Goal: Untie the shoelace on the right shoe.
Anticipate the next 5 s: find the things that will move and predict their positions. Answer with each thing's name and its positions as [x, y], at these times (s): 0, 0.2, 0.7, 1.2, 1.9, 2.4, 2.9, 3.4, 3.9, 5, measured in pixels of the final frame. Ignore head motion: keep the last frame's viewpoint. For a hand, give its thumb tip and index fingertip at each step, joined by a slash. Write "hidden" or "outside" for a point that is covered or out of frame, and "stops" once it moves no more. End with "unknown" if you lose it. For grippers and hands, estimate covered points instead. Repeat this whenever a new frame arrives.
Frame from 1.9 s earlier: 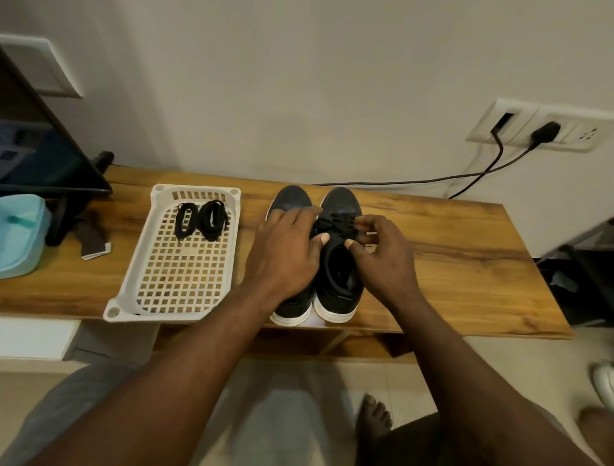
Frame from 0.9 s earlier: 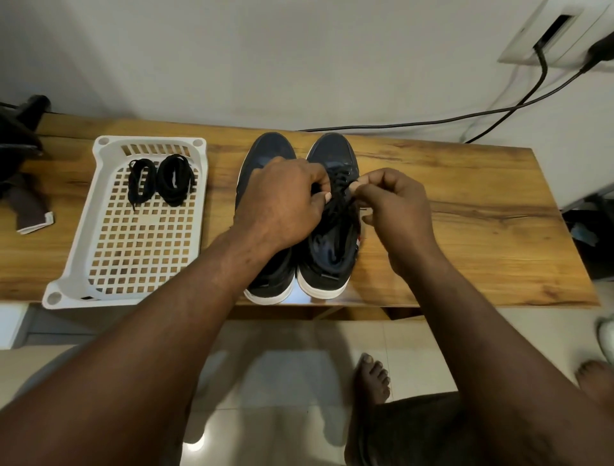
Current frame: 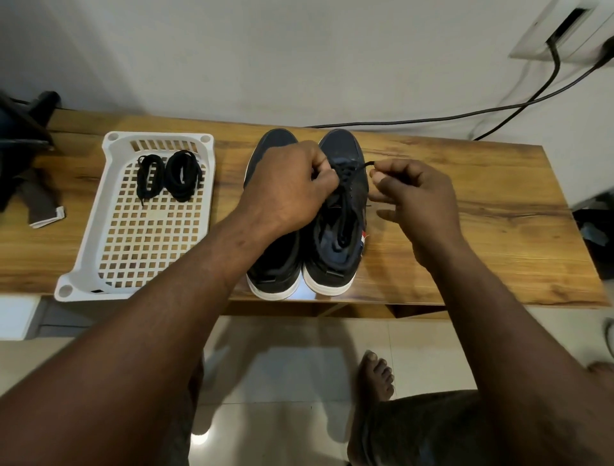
black shoelace: [346, 179] [349, 186] [341, 180] [348, 184] [352, 184] [355, 187] [352, 177] stops
left hand: [329, 172]/[328, 179] [335, 176]/[342, 170] [320, 175]/[331, 164] [342, 158]/[341, 166] [320, 140]/[329, 135] [349, 190]/[344, 179] [338, 160]/[338, 169] [328, 184]/[332, 183] [341, 183]/[335, 186] [327, 180]/[321, 189]
right hand: [380, 176]/[378, 166] [360, 184]/[367, 176] [363, 181]/[369, 161] [382, 154]/[386, 132] [461, 125]/[477, 102] [370, 191]/[371, 183] [358, 171]/[360, 176] [369, 170]/[379, 153] [349, 190]/[351, 193] [361, 187]/[360, 192]

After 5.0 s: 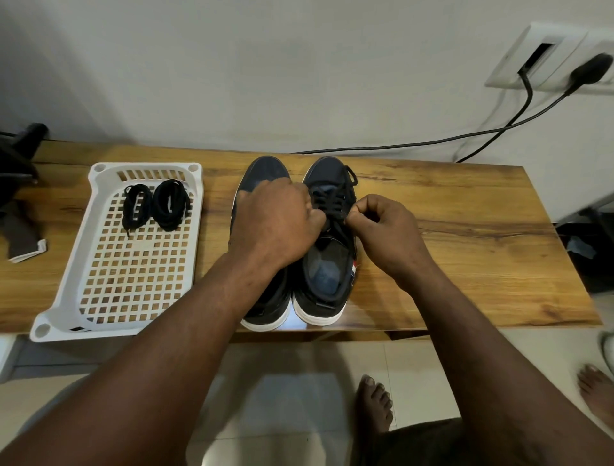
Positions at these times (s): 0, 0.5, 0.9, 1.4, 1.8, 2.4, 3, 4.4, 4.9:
black shoelace: [335, 208] [333, 206] [349, 209] [350, 212] [333, 217] [334, 216] [337, 215] [339, 217] [334, 214]
left hand: [315, 208]/[309, 216] [318, 208]/[314, 216] [316, 210]/[311, 216] [325, 200]/[327, 202] [268, 151]/[250, 117] [285, 199]/[282, 160] [330, 223]/[333, 208] [339, 209]/[326, 208] [329, 186]/[310, 200]
right hand: [348, 214]/[348, 219] [342, 205]/[347, 217] [444, 143]/[424, 177] [422, 153]/[404, 166] [384, 177]/[384, 182] [424, 164]/[418, 167] [345, 208]/[358, 203] [355, 222]/[359, 216] [353, 222]/[357, 216]

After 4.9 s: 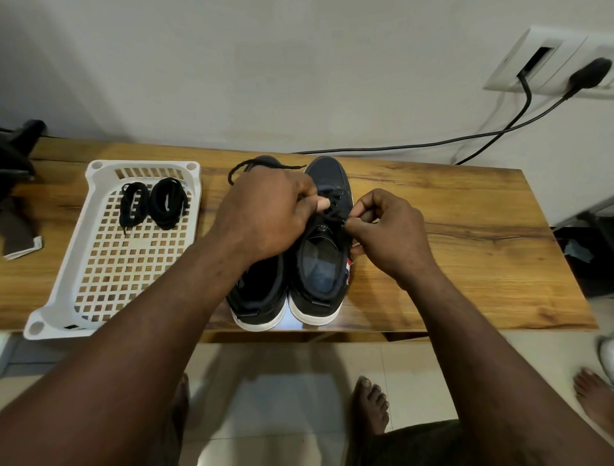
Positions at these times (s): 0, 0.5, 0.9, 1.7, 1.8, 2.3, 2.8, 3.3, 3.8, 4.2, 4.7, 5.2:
black shoelace: [331, 214] [336, 218] [326, 211] [320, 211] [320, 211] [318, 206] [325, 204] [316, 201] [315, 204] [326, 199] [315, 206] [328, 205]
left hand: [326, 187]/[307, 200] [338, 223]/[329, 212] [314, 160]/[311, 167] [320, 228]/[304, 204] [317, 224]/[303, 209] [309, 207]/[299, 215] [298, 205]/[300, 211] [299, 205]/[302, 212] [299, 206]/[302, 213] [297, 206]/[299, 213] [300, 205]/[301, 211] [307, 211]/[308, 195]
right hand: [351, 223]/[355, 217] [348, 223]/[353, 216] [350, 224]/[354, 217] [338, 223]/[327, 217] [337, 223]/[324, 219] [329, 224]/[318, 228] [354, 195]/[352, 210] [324, 204]/[323, 204] [321, 214]/[329, 208] [384, 168]/[371, 180] [317, 217]/[319, 213] [372, 200]/[368, 186]

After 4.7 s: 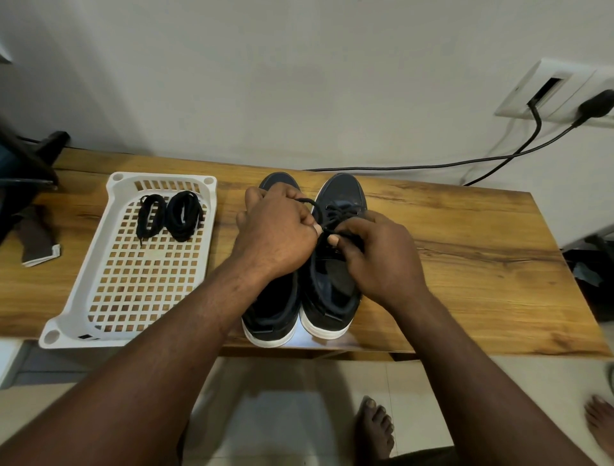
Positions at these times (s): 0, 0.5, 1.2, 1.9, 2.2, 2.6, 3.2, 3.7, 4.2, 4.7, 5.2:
black shoelace: [330, 224] [343, 223] [351, 224] [352, 223] [347, 224] [345, 223] [345, 222] [349, 227] [346, 227] [344, 221] [345, 226]
left hand: [315, 223]/[316, 229] [322, 229]/[324, 214] [339, 225]/[338, 214] [344, 222]/[356, 196] [343, 208]/[334, 216] [339, 217]/[332, 215] [340, 192]/[336, 208] [333, 200]/[334, 193] [340, 235]/[339, 225] [325, 185]/[329, 198] [343, 230]/[338, 217]
right hand: [332, 235]/[333, 231] [386, 220]/[382, 206] [355, 237]/[363, 223] [362, 238]/[364, 231] [361, 239]/[362, 231] [359, 239]/[362, 232] [358, 238]/[362, 229] [355, 236]/[360, 210] [352, 236]/[362, 217] [353, 237]/[365, 220] [352, 236]/[359, 217]

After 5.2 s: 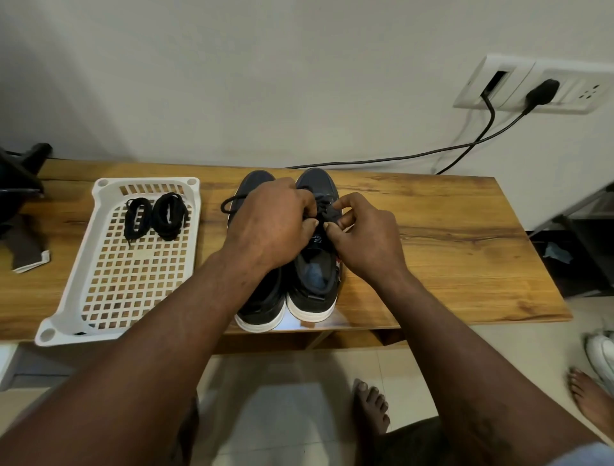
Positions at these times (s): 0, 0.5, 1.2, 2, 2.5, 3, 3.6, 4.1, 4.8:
black shoelace: [321, 213] [319, 208] [309, 210] [314, 204] [311, 208] [315, 205] [327, 208] [313, 210] [312, 211]
left hand: [319, 216]/[314, 205] [291, 187]/[303, 186] [314, 223]/[298, 220] [295, 204]/[292, 225] [293, 204]/[287, 227] stops
right hand: [329, 222]/[335, 205] [331, 218]/[337, 207] [321, 224]/[320, 189] [336, 201]/[330, 206] [320, 213]/[325, 219] [335, 191]/[335, 204] [391, 177]/[384, 188] [314, 218]/[322, 220] [312, 221]/[321, 223]

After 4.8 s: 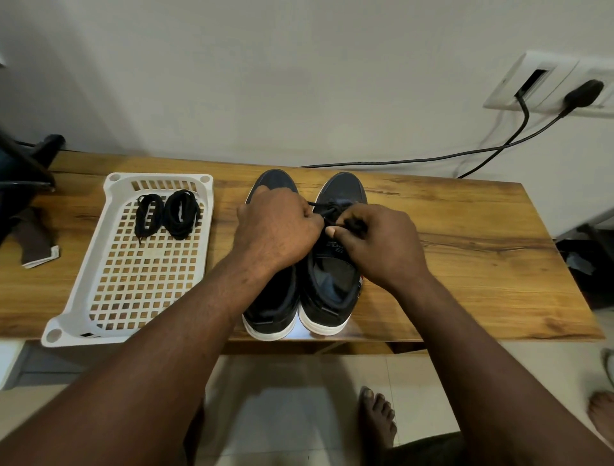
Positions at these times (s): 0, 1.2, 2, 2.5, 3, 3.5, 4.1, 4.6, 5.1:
black shoelace: [331, 215] [355, 219] [356, 216] [345, 209] [349, 215] [346, 210] [338, 210] [347, 212] [349, 215]
left hand: [310, 211]/[304, 232] [342, 207]/[344, 202] [335, 219]/[347, 197] [322, 193]/[330, 179] [341, 214]/[338, 212] [336, 194]/[333, 194] [332, 161]/[322, 177] [332, 185]/[337, 191] [342, 211]/[338, 212]
right hand: [330, 226]/[339, 229] [347, 234]/[359, 236] [354, 233]/[361, 238] [355, 230]/[365, 249] [353, 229]/[364, 245] [355, 229]/[365, 250] [355, 227]/[362, 247] stops

